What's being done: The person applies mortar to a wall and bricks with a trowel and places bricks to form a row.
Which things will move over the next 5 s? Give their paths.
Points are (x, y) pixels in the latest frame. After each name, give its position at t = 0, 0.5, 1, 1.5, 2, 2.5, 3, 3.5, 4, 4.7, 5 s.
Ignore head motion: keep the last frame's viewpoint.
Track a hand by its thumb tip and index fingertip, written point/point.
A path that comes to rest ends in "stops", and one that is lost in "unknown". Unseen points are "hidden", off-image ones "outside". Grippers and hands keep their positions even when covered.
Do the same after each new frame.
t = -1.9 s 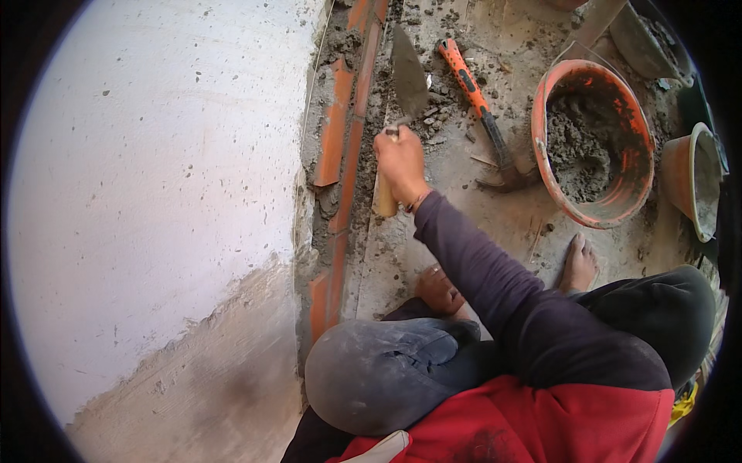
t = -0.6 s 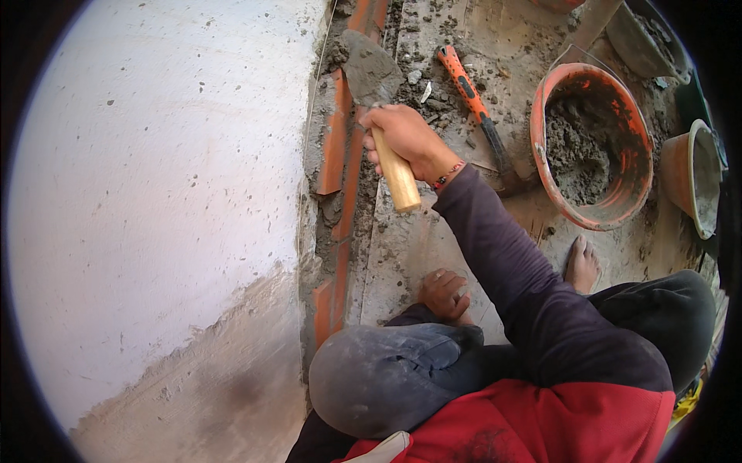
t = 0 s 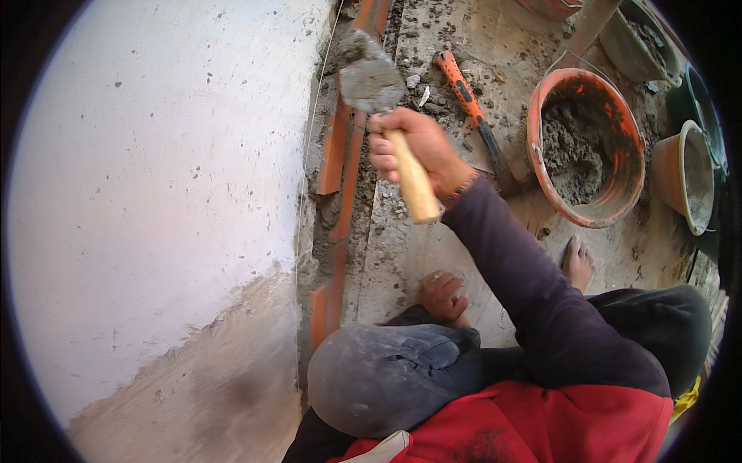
wooden-handled masonry trowel: (376, 98) (622, 134) (451, 113) (375, 121) (376, 118) (359, 142) (367, 155) outside (338, 26) (344, 32) (342, 36)
left hand: (463, 294)/(461, 285) (469, 293)/(466, 286) (470, 292)/(466, 284) (465, 300)/(464, 288) (467, 301)/(462, 292) (465, 301)/(461, 293) (458, 280)/(453, 275) (331, 149)/(359, 141) (331, 139)/(355, 133) stops
right hand: (382, 120)/(380, 129) (627, 228)/(624, 230) (476, 163)/(484, 161) (388, 138)/(393, 149) (397, 135)/(391, 152) (380, 153)/(380, 176) (393, 164)/(393, 180) (377, 33)/(386, 28) (328, 41)/(331, 38) stops

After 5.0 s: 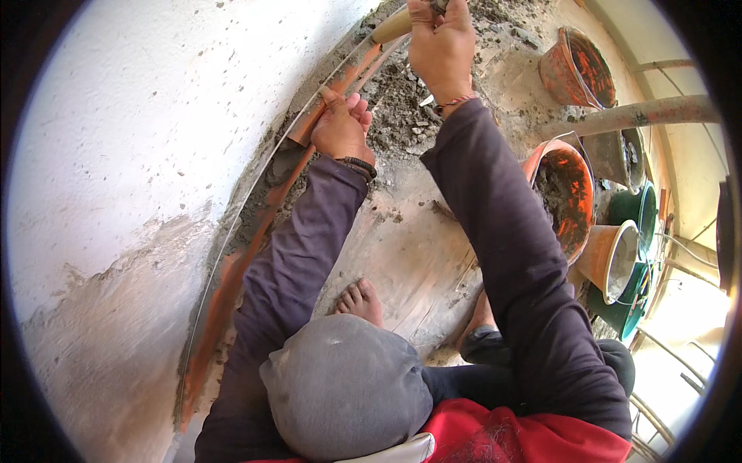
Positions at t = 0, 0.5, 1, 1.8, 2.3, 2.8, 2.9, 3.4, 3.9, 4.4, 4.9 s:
wooden-handled masonry trowel: (437, 6) (451, 9) (471, 38) (318, 146) (359, 114) (322, 170) (330, 153) (429, 67) (372, 99) (425, 88) (420, 59)
left hand: (323, 91)/(346, 99) (321, 92)/(343, 99) (324, 101)/(342, 106) (374, 297)/(370, 289) (372, 299)/(371, 287) (370, 302)/(367, 290) (369, 302)/(366, 291) (378, 302)/(375, 289) (382, 303)/(379, 289) stops
right hand: outside outside (454, 48)/(446, 53) (328, 172)/(320, 189) (369, 138)/(360, 161) (336, 196)/(330, 215) (339, 189)/(330, 208) (438, 86)/(439, 102) (396, 146)/(396, 143) (433, 114)/(445, 120) (434, 103)/(438, 99)

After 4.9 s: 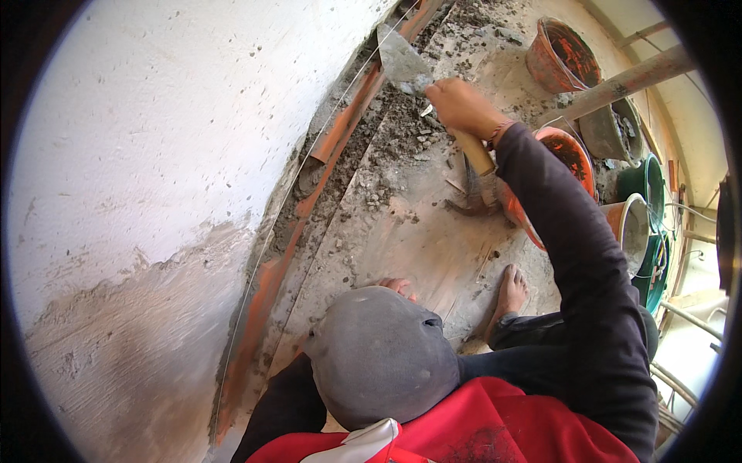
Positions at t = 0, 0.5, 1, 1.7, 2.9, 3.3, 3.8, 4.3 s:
wooden-handled masonry trowel: (413, 74) (443, 67) (409, 99) (618, 172) (389, 104) (426, 88) (394, 130) (390, 130)
right hand: (431, 111)/(435, 107) (467, 90)/(473, 92) (430, 134)/(438, 134) (626, 228)/(630, 215) (416, 147)/(421, 139) (452, 115)/(455, 116) (428, 159)/(433, 157) (407, 151)/(412, 164)

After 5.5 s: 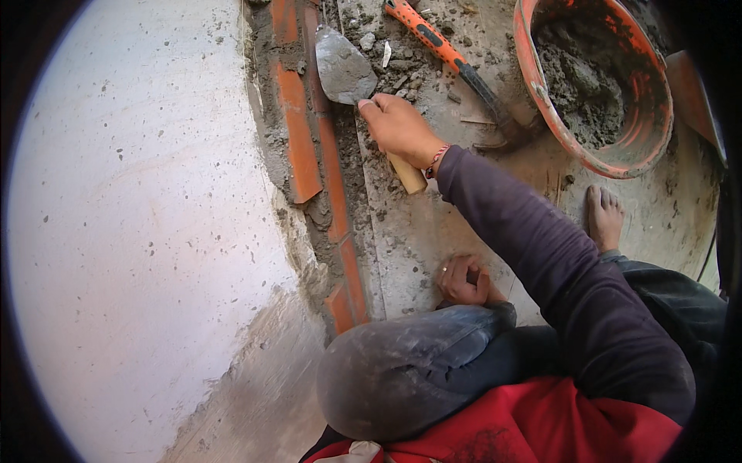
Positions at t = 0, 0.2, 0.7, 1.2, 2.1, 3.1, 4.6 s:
wooden-handled masonry trowel: (350, 83) (344, 84) (336, 88) (334, 84) (661, 73) (671, 57) (296, 103)
left hand: (481, 270)/(475, 260) (480, 270)/(475, 261) (483, 269)/(476, 261) (483, 270)/(475, 264) (484, 262)/(477, 254) (469, 362)/(481, 333) (476, 381)/(476, 350)
right hand: (361, 105)/(369, 120) (352, 110)/(363, 118) (345, 120)/(360, 124) (341, 111)/(358, 120) (720, 198)/(710, 149) (696, 162)/(686, 142) (281, 71)/(280, 55)

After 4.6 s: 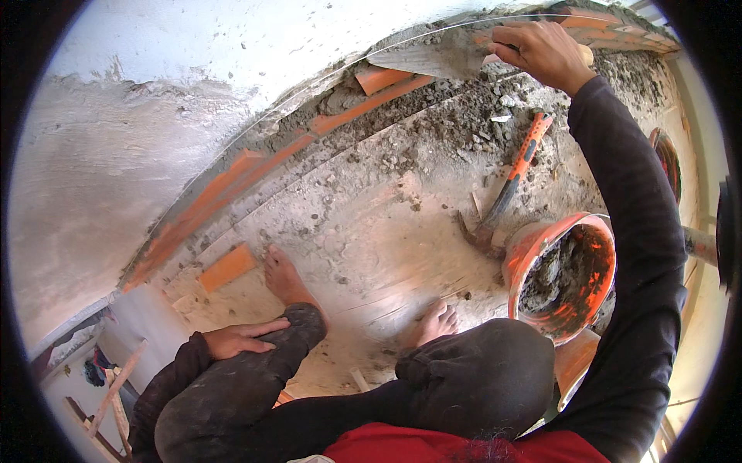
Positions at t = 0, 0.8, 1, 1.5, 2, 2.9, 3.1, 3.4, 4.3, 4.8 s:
wooden-handled masonry trowel: (458, 58) (589, 321) (583, 328) (561, 347) (554, 344) (569, 277) (572, 255) (398, 127) (346, 188) (341, 178)
left hand: (271, 349)/(287, 324) (270, 355)/(281, 324) (257, 384)/(277, 349) (286, 417)/(300, 381) (360, 421)/(363, 381) (377, 411)/(401, 377) (368, 420)/(400, 392) (350, 419)/(352, 397) (337, 408)/(349, 382) unknown
right hand: (492, 46)/(503, 42) (611, 334)/(602, 346) (599, 340)/(586, 358) (566, 360)/(550, 378) (562, 363)/(543, 378) (533, 386)/(519, 382) (509, 278)/(489, 278) (406, 151)/(387, 163) (346, 224)/(347, 228) (350, 205)/(341, 216)

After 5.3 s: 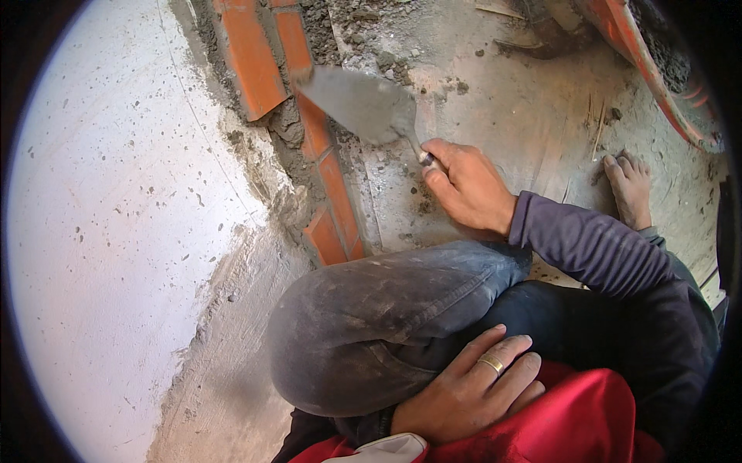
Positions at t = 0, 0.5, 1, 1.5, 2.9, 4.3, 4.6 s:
wooden-handled masonry trowel: (391, 118) (387, 106) (335, 109) (340, 166) (332, 133) hidden hidden
left hand: (530, 395)/(533, 362) (531, 396)/(534, 364) (525, 394)/(530, 363) (528, 393)/(533, 360) (531, 382)/(540, 355) (520, 397)/(526, 380) (519, 398)/(525, 382)
right hand: (426, 169)/(429, 159) (386, 171)/(399, 153) (368, 118)/(383, 150) (370, 174)/(386, 199) (361, 139)/(381, 166) unknown

